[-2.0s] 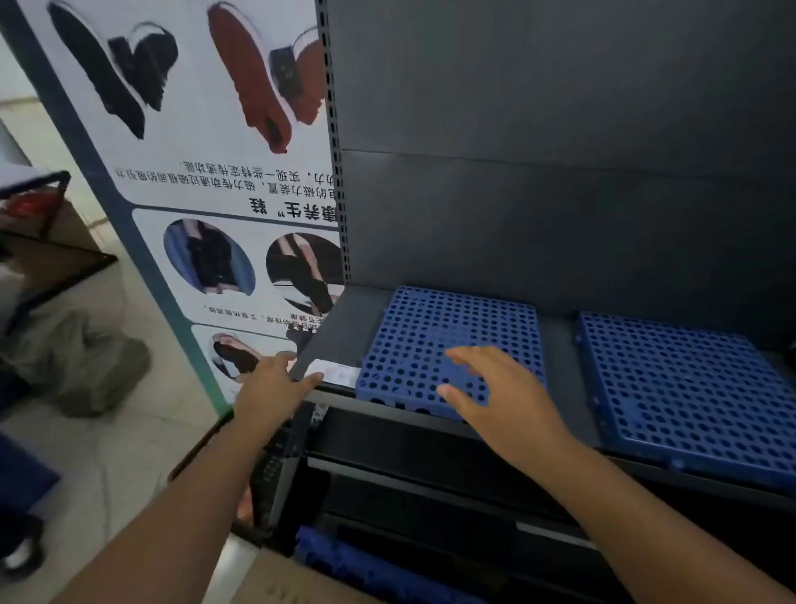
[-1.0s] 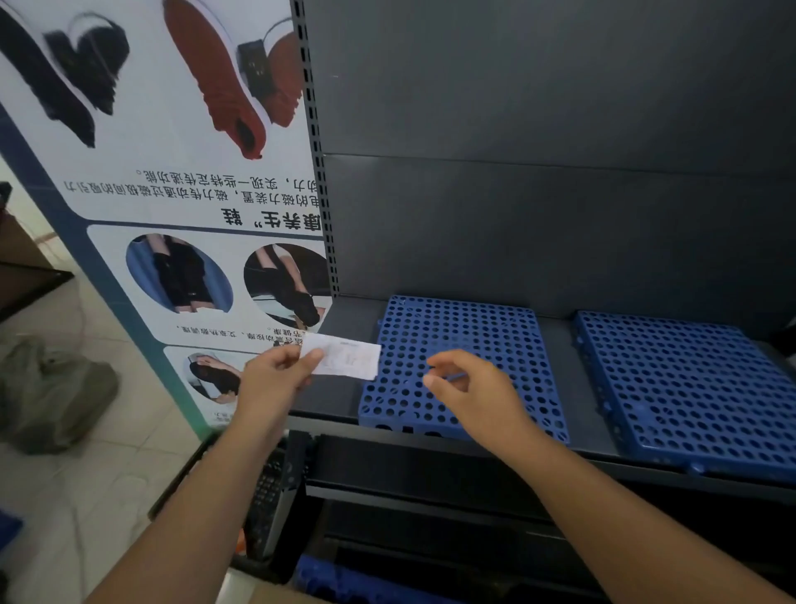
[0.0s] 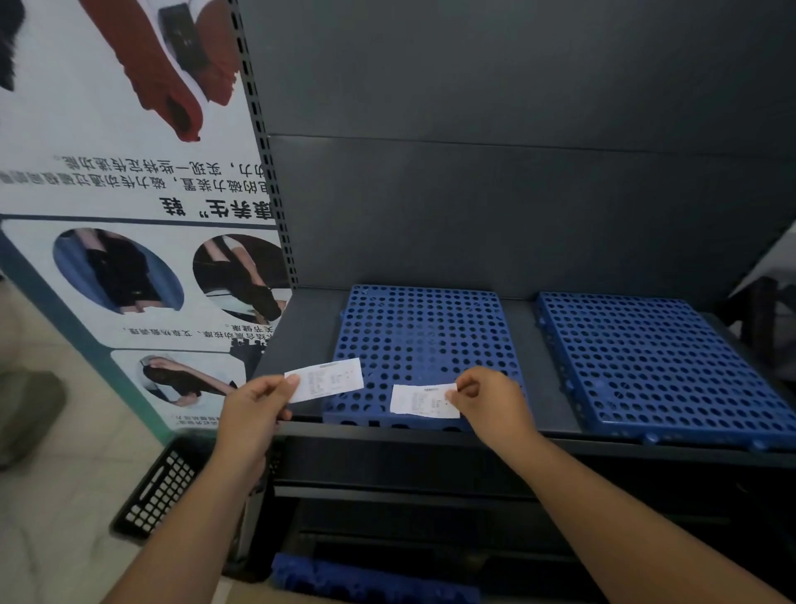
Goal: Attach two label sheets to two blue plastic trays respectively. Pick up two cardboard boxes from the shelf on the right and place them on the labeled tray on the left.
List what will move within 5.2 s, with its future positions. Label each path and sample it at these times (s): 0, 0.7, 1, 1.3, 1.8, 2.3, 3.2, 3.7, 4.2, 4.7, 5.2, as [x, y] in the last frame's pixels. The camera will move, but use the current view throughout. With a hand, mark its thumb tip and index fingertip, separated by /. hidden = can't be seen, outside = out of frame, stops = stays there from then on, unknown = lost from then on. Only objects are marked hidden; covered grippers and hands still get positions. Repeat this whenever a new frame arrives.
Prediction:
white paper label: [323, 379] [449, 358] [560, 353] [658, 369] [717, 411] [707, 418] stops
left hand: [292, 377]/[297, 384] [412, 351]/[413, 357] [515, 343]/[518, 347] [596, 357]/[599, 363] [625, 381]/[626, 390] [634, 411]/[636, 416] outside outside unknown
right hand: [448, 390]/[456, 389] [495, 352]/[493, 352] [589, 349]/[593, 355] [686, 364]/[688, 372] [734, 405]/[744, 412] [729, 411]/[731, 411] outside unknown

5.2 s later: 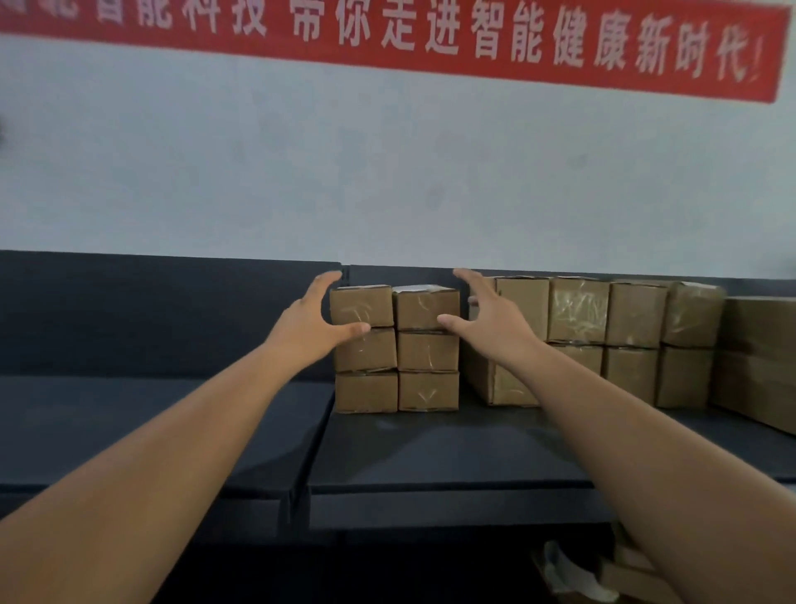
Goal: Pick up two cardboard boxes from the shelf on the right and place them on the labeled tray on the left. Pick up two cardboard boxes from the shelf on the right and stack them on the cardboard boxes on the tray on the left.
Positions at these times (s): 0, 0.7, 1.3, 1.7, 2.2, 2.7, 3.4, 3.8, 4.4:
flat cardboard box: [362, 306] [328, 262] outside hidden hidden hidden hidden hidden hidden
flat cardboard box: [427, 308] [403, 260] outside hidden hidden hidden hidden hidden hidden
left hand: [369, 324]/[340, 272] [337, 294]/[308, 242] outside unknown
right hand: [439, 315]/[455, 269] [410, 286]/[422, 243] outside unknown

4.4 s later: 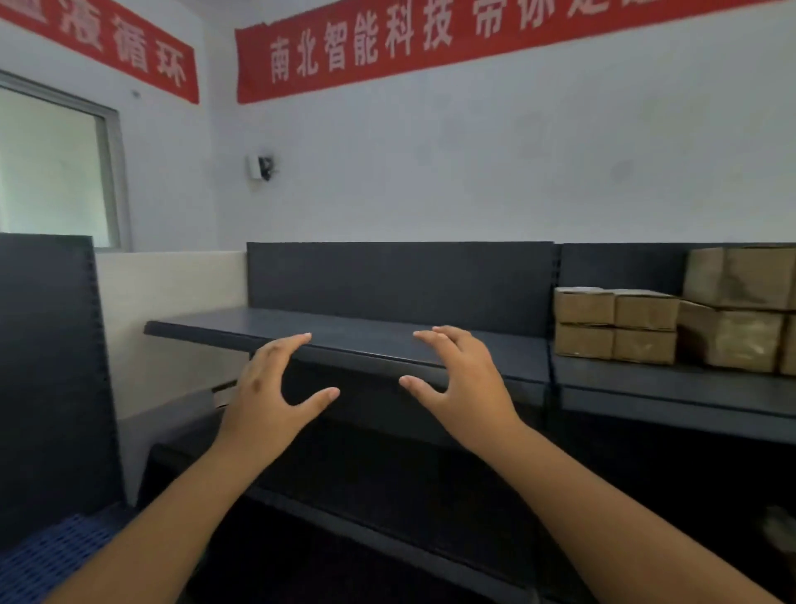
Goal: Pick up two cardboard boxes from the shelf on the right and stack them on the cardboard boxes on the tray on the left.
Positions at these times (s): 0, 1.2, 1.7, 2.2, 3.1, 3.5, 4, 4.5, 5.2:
flat cardboard box: [585, 306] [585, 306] [598, 292] [530, 286] hidden hidden hidden hidden outside
flat cardboard box: [645, 310] [645, 310] [661, 291] [587, 282] hidden hidden outside outside outside
left hand: [334, 391]/[311, 337] [591, 317]/[571, 271] [597, 307]/[587, 278] [532, 314]/[517, 270] unknown
right hand: [404, 377]/[416, 331] [643, 316]/[654, 272] [661, 307]/[665, 274] [591, 311]/[593, 266] unknown

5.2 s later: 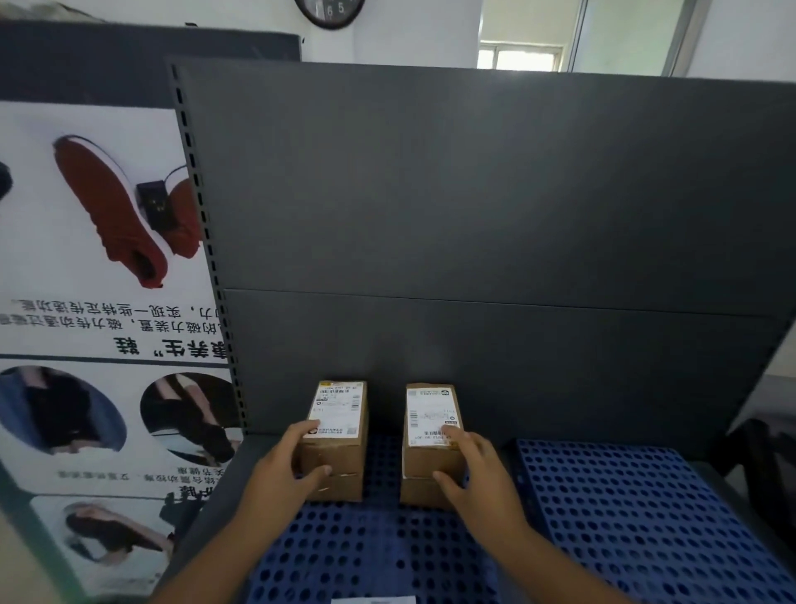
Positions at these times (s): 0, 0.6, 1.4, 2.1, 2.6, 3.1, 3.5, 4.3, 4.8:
flat cardboard box: [433, 432] [446, 454] stops
left hand: [329, 471]/[322, 425] [350, 464]/[334, 405] outside unknown
right hand: [435, 471]/[440, 427] [452, 473]/[468, 414] unknown

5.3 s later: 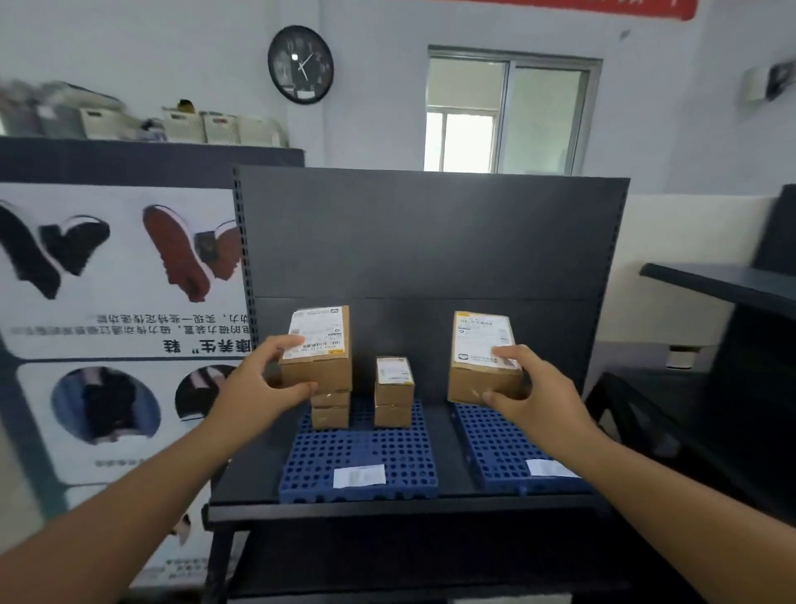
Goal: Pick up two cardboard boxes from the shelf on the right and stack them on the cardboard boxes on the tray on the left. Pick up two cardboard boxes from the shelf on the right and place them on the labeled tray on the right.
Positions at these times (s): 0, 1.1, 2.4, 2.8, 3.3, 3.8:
flat cardboard box: [485, 357] [394, 352] [400, 360] stops
left hand: [317, 387]/[304, 338] [325, 380]/[324, 352] [589, 379]/[577, 325] outside unknown
right hand: [485, 395]/[492, 352] [396, 376]/[397, 352] [688, 406]/[725, 346] unknown

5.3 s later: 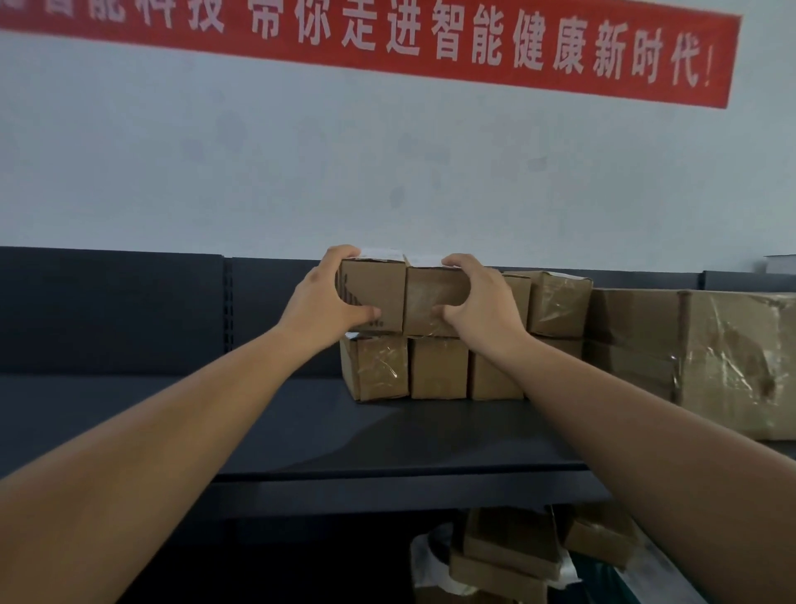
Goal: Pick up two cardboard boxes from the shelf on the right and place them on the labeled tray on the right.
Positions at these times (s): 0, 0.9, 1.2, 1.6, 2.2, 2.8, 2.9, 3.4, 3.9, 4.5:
tall cardboard box with printed stripes: [372, 293] outside hidden hidden hidden hidden hidden hidden hidden hidden
tall cardboard box: [438, 299] [23, 320] hidden hidden hidden hidden hidden hidden hidden hidden
left hand: [379, 309]/[358, 251] outside unknown
right hand: [437, 304]/[445, 259] [47, 359]/[44, 269] outside unknown

